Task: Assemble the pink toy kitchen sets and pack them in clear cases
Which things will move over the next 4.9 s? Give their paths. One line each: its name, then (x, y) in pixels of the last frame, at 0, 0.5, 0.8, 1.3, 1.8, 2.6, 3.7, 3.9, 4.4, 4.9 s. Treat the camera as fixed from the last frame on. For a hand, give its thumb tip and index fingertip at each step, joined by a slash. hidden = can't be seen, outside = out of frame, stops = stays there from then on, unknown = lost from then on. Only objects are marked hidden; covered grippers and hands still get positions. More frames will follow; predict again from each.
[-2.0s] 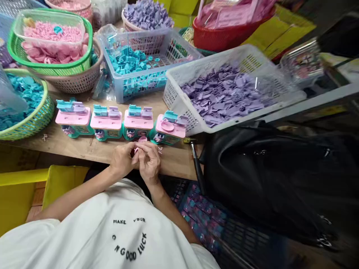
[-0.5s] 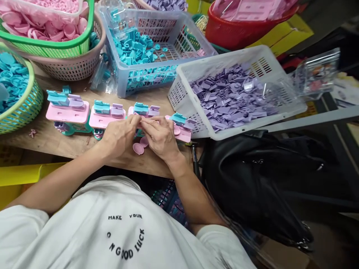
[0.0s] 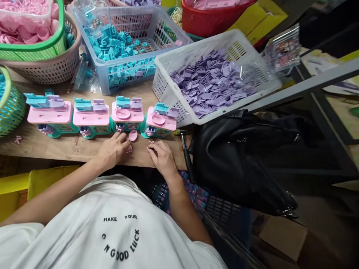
round pink toy dish: (128, 149) (124, 151) (120, 154) (119, 148) (118, 147) (105, 144) (78, 123) (79, 120) (84, 118) (84, 118)
left hand: (129, 147)/(129, 146) (131, 147)/(132, 148) (129, 149)/(128, 154) (122, 143)/(123, 145) (118, 145)/(122, 144) (104, 140)/(105, 140) (76, 132)/(83, 119) (79, 131)/(85, 120) (134, 145)/(136, 141) (130, 143)/(129, 140)
right hand: (149, 148)/(147, 150) (137, 144)/(136, 142) (128, 149)/(124, 146) (127, 147)/(125, 146) (126, 145)/(125, 146) (109, 148)/(108, 143) (87, 129)/(84, 128) (84, 129)/(81, 126) (152, 144)/(150, 145) (137, 146)/(130, 144)

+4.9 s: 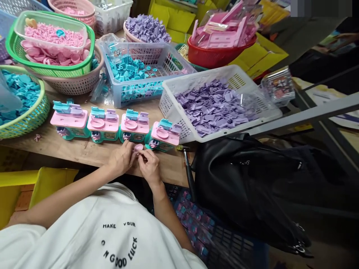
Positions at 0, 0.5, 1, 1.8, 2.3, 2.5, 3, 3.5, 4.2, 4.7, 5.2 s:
round pink toy dish: (139, 148) (145, 155) (146, 158) (141, 156) (140, 154) (140, 153) (138, 151) (137, 149) (130, 150) (109, 155) (66, 126)
left hand: (135, 151)/(134, 149) (140, 154)/(145, 153) (146, 158)/(140, 155) (140, 157)/(138, 159) (136, 155)/(136, 155) (137, 155)/(136, 155) (137, 152)/(135, 153) (134, 151)/(133, 152) (129, 151)/(128, 154) (108, 157)/(107, 159) (54, 120)/(64, 116)
right hand: (141, 154)/(135, 153) (154, 160)/(150, 158) (150, 160)/(147, 158) (144, 158)/(143, 158) (141, 157)/(141, 158) (140, 157)/(140, 157) (139, 155)/(140, 156) (136, 154)/(137, 155) (131, 154)/(130, 158) (106, 162)/(105, 158) (62, 128)/(69, 130)

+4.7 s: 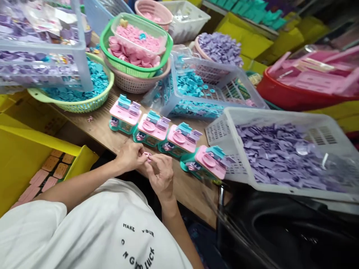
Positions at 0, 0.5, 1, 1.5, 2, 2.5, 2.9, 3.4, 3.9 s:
round pink toy dish: (147, 155) (117, 114) (114, 109) stops
clear plastic case: hidden hidden hidden hidden hidden hidden hidden outside (133, 151)
clear plastic case: hidden hidden hidden hidden hidden hidden hidden outside (174, 170)
left hand: (144, 156)/(143, 158) (111, 105)/(117, 104) (114, 108)/(116, 104) (130, 108)/(130, 107) (44, 74)/(51, 70) outside outside outside (127, 159)/(126, 159)
right hand: (145, 161)/(145, 157) (115, 114)/(119, 117) (114, 116)/(113, 115) (112, 114)/(111, 115) (85, 75)/(85, 70) (40, 48)/(67, 61) (32, 35)/(27, 33) outside (186, 171)/(180, 172)

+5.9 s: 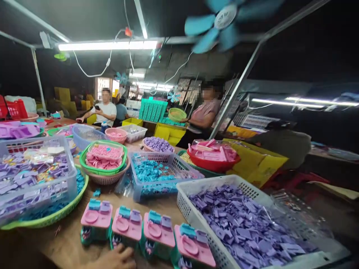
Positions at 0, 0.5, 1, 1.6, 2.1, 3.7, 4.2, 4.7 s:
pink and teal toy kitchen set: (194, 247) (194, 247) (194, 247) (194, 247) (197, 240) outside outside (208, 257)
left hand: outside (135, 196)/(139, 173) outside outside/(193, 235) (199, 245)/(200, 224) outside/(200, 264) outside/(202, 247) outside/(205, 245)

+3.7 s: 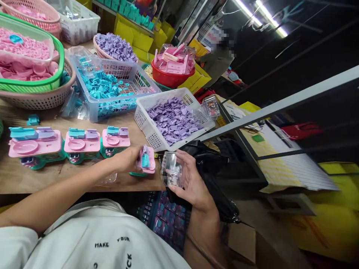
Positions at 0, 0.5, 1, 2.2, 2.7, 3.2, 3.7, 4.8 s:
pink and teal toy kitchen set: (145, 161) (149, 161) (149, 147) (142, 144) hidden hidden hidden hidden
clear plastic case: (173, 170) (176, 181) (144, 181) (140, 171) hidden hidden hidden hidden
left hand: (140, 172)/(144, 152) (143, 172)/(147, 143) (144, 157)/(148, 141) (95, 157)/(110, 147) unknown
right hand: (168, 182)/(172, 156) (171, 193)/(162, 170) (145, 185)/(142, 164) (149, 157)/(144, 151) outside outside outside outside

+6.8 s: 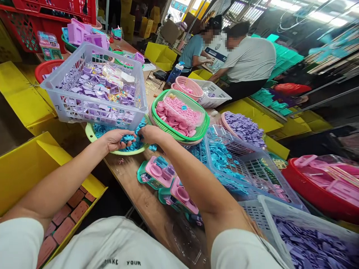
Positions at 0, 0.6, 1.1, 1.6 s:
handful of small blue pieces: (129, 140) (128, 139) (127, 138) (122, 135)
right hand: (142, 142)/(140, 139) (145, 140)/(145, 135) (140, 137)/(139, 135) (132, 140)/(134, 145)

